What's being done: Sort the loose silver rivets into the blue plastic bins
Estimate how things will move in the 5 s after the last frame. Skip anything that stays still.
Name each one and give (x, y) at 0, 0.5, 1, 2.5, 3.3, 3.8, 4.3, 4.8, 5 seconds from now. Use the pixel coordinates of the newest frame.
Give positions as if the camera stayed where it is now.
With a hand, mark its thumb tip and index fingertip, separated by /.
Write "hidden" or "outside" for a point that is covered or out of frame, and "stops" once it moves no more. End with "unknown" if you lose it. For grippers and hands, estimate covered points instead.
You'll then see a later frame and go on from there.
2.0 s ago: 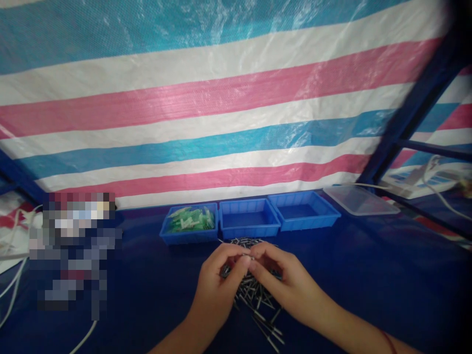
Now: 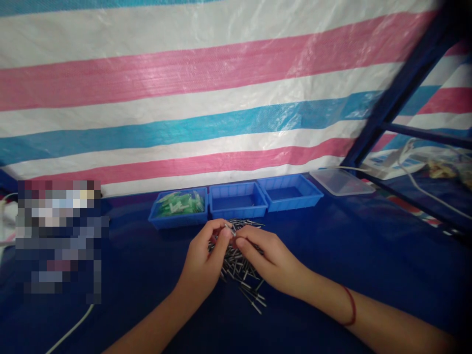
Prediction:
silver rivet: hidden hidden hidden hidden hidden (233, 231) (235, 233) (236, 232) (245, 209)
left hand: (228, 232)/(233, 229) (232, 237)/(235, 232) (232, 236)/(237, 236) (253, 269)/(254, 274) (240, 243)/(248, 239) (229, 233)/(233, 222) (229, 235)/(232, 233) (229, 235)/(234, 233) (227, 233)/(223, 210)
right hand: (238, 241)/(234, 252) (238, 239)/(238, 243) (243, 239)/(238, 233) (244, 233)/(235, 228) (244, 229)/(238, 235) (236, 241)/(231, 245) (239, 238)/(241, 239) (243, 241)/(239, 233) (250, 223)/(244, 220)

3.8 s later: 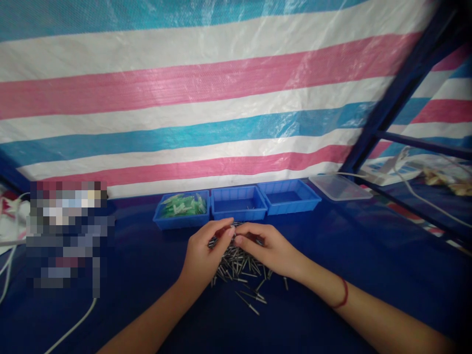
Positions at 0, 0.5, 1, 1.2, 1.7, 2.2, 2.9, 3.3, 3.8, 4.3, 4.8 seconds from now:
silver rivet: (235, 230) (237, 232) (238, 231) (246, 210) (245, 205) (245, 205) (245, 205) (245, 205) hidden hidden hidden
left hand: (231, 232)/(235, 222) (231, 234)/(234, 232) (231, 234)/(236, 233) (229, 233)/(225, 211) (249, 264)/(256, 260) (243, 245)/(245, 246) (236, 236)/(237, 235) (235, 235)/(235, 236) (244, 250)/(250, 250) (244, 250)/(246, 254) (236, 235)/(238, 234)
right hand: (237, 240)/(233, 244) (240, 237)/(242, 238) (244, 239)/(240, 232) (251, 223)/(245, 220) (251, 220)/(245, 206) (254, 223)/(245, 223) (242, 233)/(240, 234) (245, 233)/(239, 233) (253, 206)/(251, 203) (254, 221)/(247, 222) (242, 233)/(244, 236)

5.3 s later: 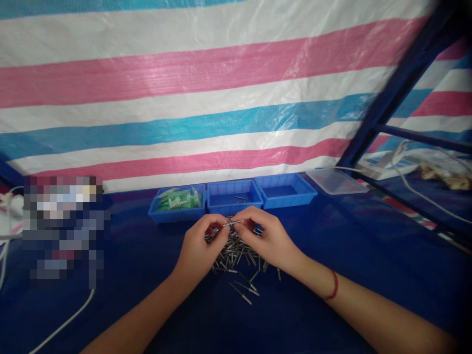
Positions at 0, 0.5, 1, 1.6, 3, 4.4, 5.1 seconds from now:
left hand: (225, 229)/(227, 227) (225, 228)/(223, 213) (249, 270)/(252, 264) (250, 264)/(250, 266) (232, 232)/(234, 234) (261, 291)/(254, 276) (254, 275)/(250, 272)
right hand: (237, 227)/(233, 228) (237, 220)/(233, 224) (248, 205)/(247, 204) (243, 218)/(238, 217) (236, 227)/(235, 228) (246, 212)/(244, 217) (244, 216)/(242, 222)

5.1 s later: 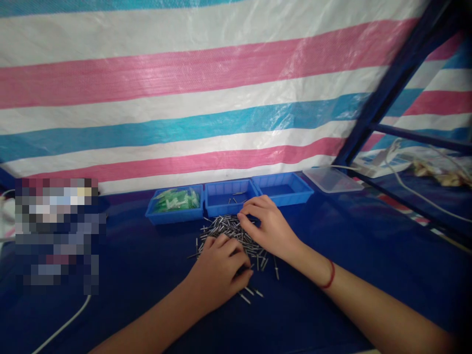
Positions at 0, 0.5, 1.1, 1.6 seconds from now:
left hand: (252, 274)/(248, 271) (225, 227)/(226, 231) (230, 232)/(233, 231) (226, 229)/(226, 229)
right hand: (241, 216)/(240, 222) (235, 224)/(234, 231) (232, 228)/(230, 230) (234, 227)/(227, 229)

